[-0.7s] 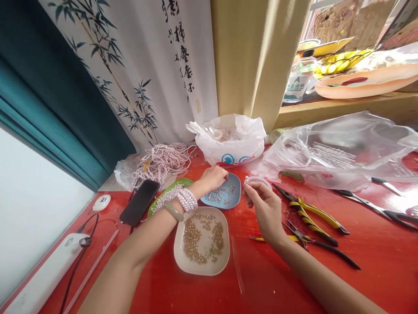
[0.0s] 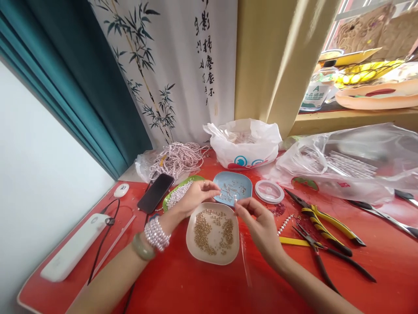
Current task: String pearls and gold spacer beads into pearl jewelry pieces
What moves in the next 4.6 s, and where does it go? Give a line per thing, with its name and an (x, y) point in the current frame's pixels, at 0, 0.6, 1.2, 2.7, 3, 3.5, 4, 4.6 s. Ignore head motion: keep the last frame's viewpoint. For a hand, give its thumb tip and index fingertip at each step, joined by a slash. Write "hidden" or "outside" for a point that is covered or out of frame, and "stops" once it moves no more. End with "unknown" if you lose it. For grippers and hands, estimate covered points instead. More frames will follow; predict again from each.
short pearl strand on clear thread: (285, 225) (285, 225) (285, 225) (285, 225) (285, 225) (268, 232) (269, 204) (261, 186)
left hand: (222, 193)/(220, 191) (214, 206)/(214, 207) (212, 206)/(212, 204) (214, 208)/(213, 203) (215, 208)/(215, 208) (228, 185)/(227, 187) (216, 145)/(214, 144) (204, 145)/(203, 143)
right hand: (236, 205)/(236, 212) (218, 223)/(221, 232) (219, 222)/(221, 231) (218, 220)/(222, 230) (218, 219)/(220, 228) (230, 201)/(226, 207) (272, 188)/(267, 194) (313, 216)/(308, 224)

